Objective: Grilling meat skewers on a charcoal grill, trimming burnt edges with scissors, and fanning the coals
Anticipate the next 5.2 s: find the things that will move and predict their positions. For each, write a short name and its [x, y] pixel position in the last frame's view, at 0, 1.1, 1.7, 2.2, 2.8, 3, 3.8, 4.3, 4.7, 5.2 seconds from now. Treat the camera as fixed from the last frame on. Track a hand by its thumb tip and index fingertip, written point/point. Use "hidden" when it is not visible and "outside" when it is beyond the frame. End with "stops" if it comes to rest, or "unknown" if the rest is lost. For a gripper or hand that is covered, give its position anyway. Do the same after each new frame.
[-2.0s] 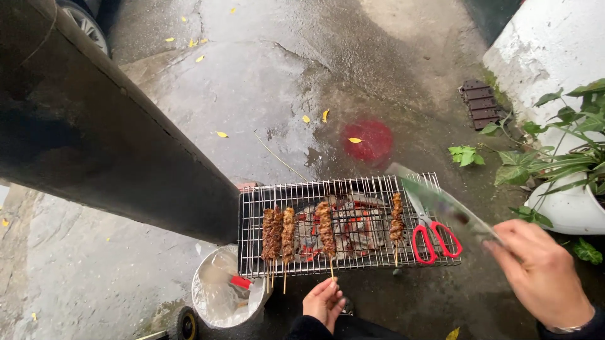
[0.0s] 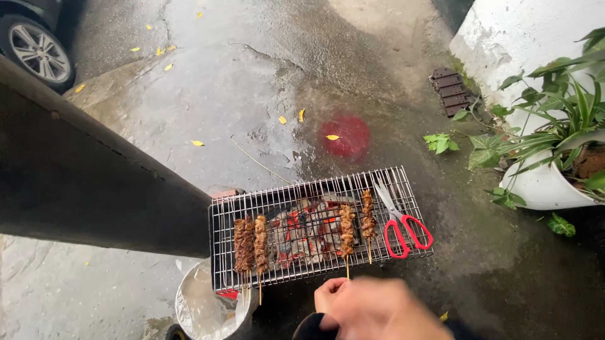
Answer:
red-handled scissors: [398, 219] [398, 219] [396, 217] [420, 240] [449, 261] [443, 250] [409, 229] [401, 229] [391, 232] [382, 239]
browned meat skewer: [368, 216] [366, 228] [367, 227] [366, 227] [380, 214] [380, 213] [351, 206] [339, 206] [335, 211] [330, 211]
hand fan with white handle: hidden [339, 322] [345, 322] [363, 324] [352, 318] [347, 318] [328, 315] [319, 318] [317, 325] [311, 332]
left hand: [349, 281]/[350, 281] [354, 281]/[356, 281] [365, 288]/[358, 283] [381, 282]/[360, 271] [377, 267]/[380, 267] [372, 270]/[376, 271] [350, 273]/[354, 271] [339, 276]/[346, 274] [337, 281]/[343, 278] [328, 284]/[338, 279]

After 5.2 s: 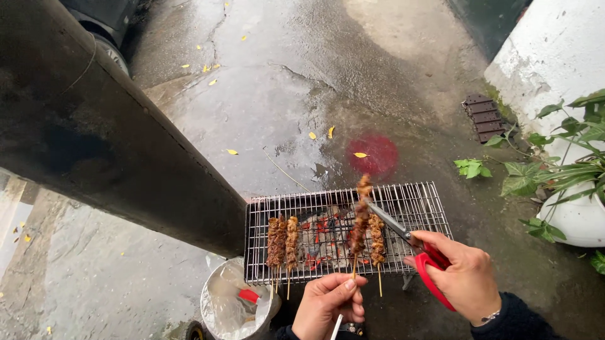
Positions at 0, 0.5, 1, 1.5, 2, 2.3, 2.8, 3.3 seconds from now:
red-handled scissors: [413, 241] [414, 242] [419, 243] [405, 244] [403, 257] [418, 271] [406, 281] [428, 271]
golden-brown meat skewer: [376, 240] [376, 240] [376, 240] [376, 240] [376, 240] [376, 240] [377, 237] [391, 229]
browned meat skewer: [361, 216] [354, 217] [356, 213] [348, 211] [346, 210] [328, 225] [328, 236] [335, 237]
left hand: [355, 284]/[365, 281] [353, 282]/[365, 281] [353, 280]/[364, 280] [346, 275]/[357, 274] [346, 274]/[357, 272] [335, 275]/[344, 272] [335, 284]/[342, 283] [341, 288]/[348, 287]
right hand: [409, 262]/[413, 236] [415, 260]/[414, 236] [416, 265]/[415, 241] [420, 255]/[410, 238] [411, 269]/[405, 250] [401, 279]/[406, 260] [391, 291]/[398, 280] [413, 280]/[423, 273]

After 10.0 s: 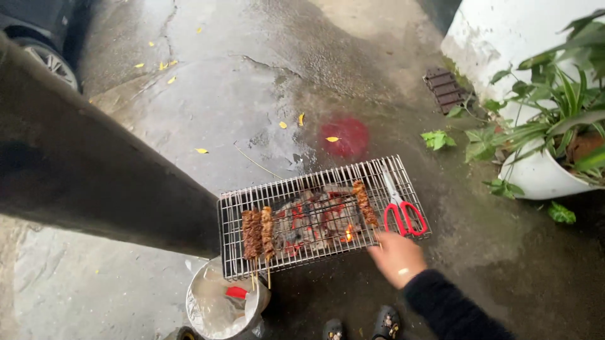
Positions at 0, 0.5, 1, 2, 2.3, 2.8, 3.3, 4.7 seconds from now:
red-handled scissors: [397, 202] [397, 202] [399, 199] [451, 247] [436, 244] [398, 242] [391, 235] [416, 230]
golden-brown meat skewer: [366, 205] [376, 195] [377, 195] [361, 217] [346, 224] [346, 223] [346, 221] [351, 209]
hand fan with white handle: hidden hidden hidden [384, 317] [372, 318] [363, 322] [362, 323] [343, 332]
right hand: [367, 250]/[369, 240] [384, 240]/[381, 242] [400, 228]/[402, 230] [457, 272]/[439, 250] [434, 259]/[423, 248] [399, 256]/[395, 239] [395, 242]/[385, 229] [402, 239]/[400, 213]

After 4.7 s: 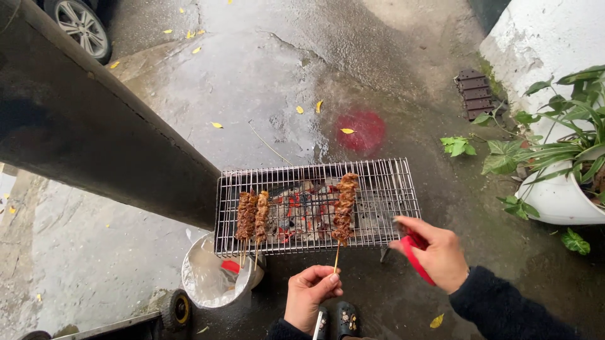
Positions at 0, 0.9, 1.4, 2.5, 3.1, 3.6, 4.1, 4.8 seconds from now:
red-handled scissors: [406, 241] [399, 211] [381, 236] [397, 233] [396, 234] [406, 222] [453, 249] [422, 219]
golden-brown meat skewer: [345, 209] [345, 213] [337, 212] [337, 208] [344, 206] [357, 204] [368, 208] [366, 201]
hand fan with white handle: [318, 326] [313, 331] [311, 335] [319, 332] [332, 323] [342, 312] [390, 302] [374, 302]
left hand: [338, 276]/[338, 272] [338, 284]/[337, 282] [333, 284]/[330, 282] [335, 274]/[333, 272] [346, 267]/[345, 265] [358, 262]/[356, 260] [387, 254]/[388, 252] [377, 260]/[378, 259]
right hand: [393, 246]/[395, 220] [405, 222]/[400, 205] [394, 240]/[381, 225] [393, 246]/[394, 224] [404, 241]/[395, 226] [415, 230]/[407, 216] [444, 261]/[450, 251] [415, 226]/[426, 216]

